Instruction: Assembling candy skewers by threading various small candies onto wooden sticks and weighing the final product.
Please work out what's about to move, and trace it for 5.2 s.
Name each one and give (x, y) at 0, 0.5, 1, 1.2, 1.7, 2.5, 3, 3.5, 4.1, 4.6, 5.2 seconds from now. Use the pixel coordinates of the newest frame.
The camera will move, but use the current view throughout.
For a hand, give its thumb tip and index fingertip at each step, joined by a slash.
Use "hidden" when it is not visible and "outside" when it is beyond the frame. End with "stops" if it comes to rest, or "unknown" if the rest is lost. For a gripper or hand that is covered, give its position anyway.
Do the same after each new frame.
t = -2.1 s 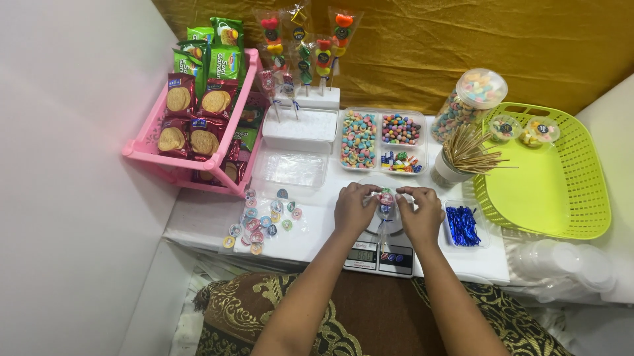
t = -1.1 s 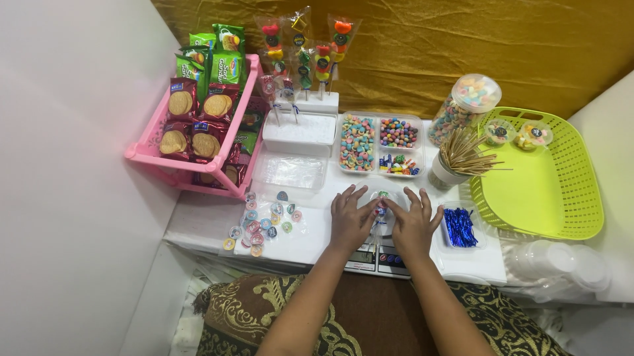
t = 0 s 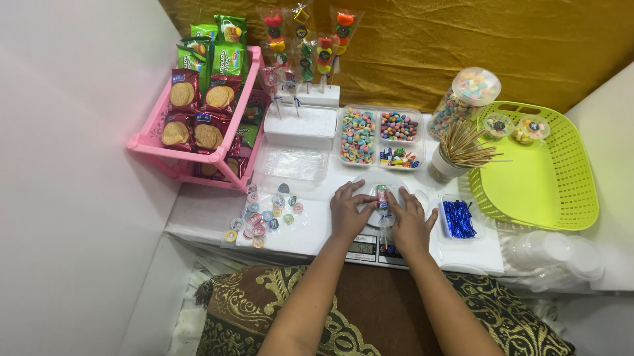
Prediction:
left hand: (376, 204)/(374, 199) (374, 196)/(371, 195) (373, 194)/(371, 193) (373, 194)/(371, 193) (373, 194)/(370, 193) (372, 194)/(370, 193) (372, 194)/(369, 193) (369, 191)/(368, 192) (373, 192)/(370, 191) (371, 193)/(364, 181) (373, 195)/(373, 191)
right hand: (401, 217)/(385, 193) (398, 214)/(380, 196) (400, 216)/(382, 197) (402, 211)/(387, 195) (399, 211)/(387, 188) (383, 247)/(393, 198) (382, 244)/(396, 199) (381, 247)/(396, 198) (381, 246)/(395, 197) (396, 221)/(404, 194) (385, 189)/(396, 179)

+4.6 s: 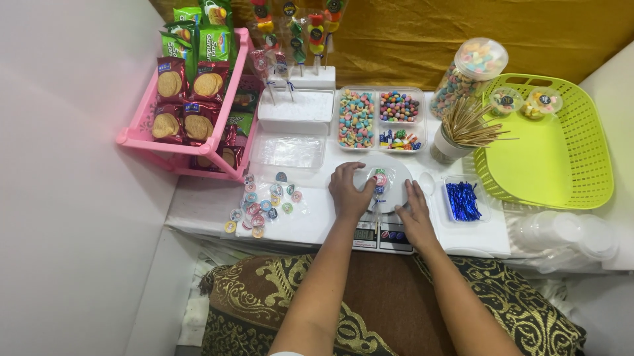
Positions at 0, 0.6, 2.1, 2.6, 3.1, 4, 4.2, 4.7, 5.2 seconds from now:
left hand: (371, 179)/(364, 168) (373, 181)/(373, 178) (368, 175)/(364, 165) (373, 181)/(365, 164) (371, 180)/(365, 167) (371, 179)/(369, 174) stops
right hand: (397, 207)/(405, 179) (385, 175)/(397, 164) (383, 175)/(393, 166) (382, 176)/(394, 166) (385, 173)/(394, 166) stops

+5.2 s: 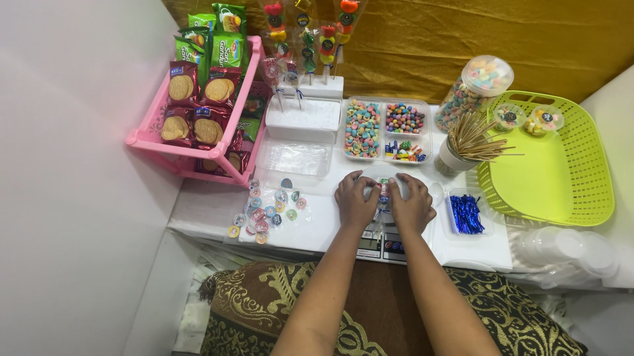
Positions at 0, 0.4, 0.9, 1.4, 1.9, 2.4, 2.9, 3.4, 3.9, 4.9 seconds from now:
left hand: (378, 189)/(374, 187) (383, 195)/(375, 188) (376, 192)/(373, 188) (372, 189)/(376, 185) (379, 192)/(382, 186) (383, 196)/(384, 185) (383, 198)/(383, 184) (383, 199)/(382, 183) (371, 190)/(366, 169) (369, 193)/(378, 181)
right hand: (392, 179)/(399, 177) (389, 181)/(398, 178) (390, 185)/(399, 177) (400, 181)/(400, 176) (389, 187)/(398, 177) (388, 190)/(400, 177) (389, 185)/(400, 177) (389, 189)/(400, 177) (399, 181)/(408, 173) (385, 200)/(384, 190)

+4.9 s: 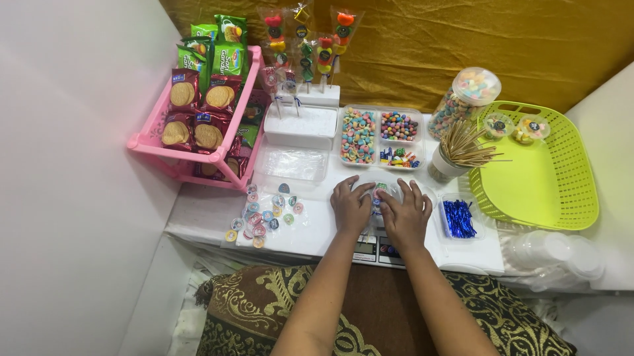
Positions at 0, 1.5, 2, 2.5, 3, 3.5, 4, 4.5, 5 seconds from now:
wrapped candy skewer with blue tie: (379, 199) (379, 199) (379, 199) (388, 193) (393, 197) (359, 168) (362, 163) (378, 167) (388, 176)
left hand: (365, 197)/(374, 186) (367, 191)/(362, 178) (365, 182)/(362, 188) (389, 188)/(381, 185) (394, 196)/(384, 180) (371, 181)/(365, 179) (377, 188)/(374, 182) (384, 190)/(382, 185) (376, 194)/(377, 189)
right hand: (381, 204)/(380, 195) (393, 193)/(395, 184) (394, 182)/(393, 184) (406, 177)/(402, 177) (402, 177)/(403, 175) (384, 199)/(382, 188) (374, 209)/(374, 204) stops

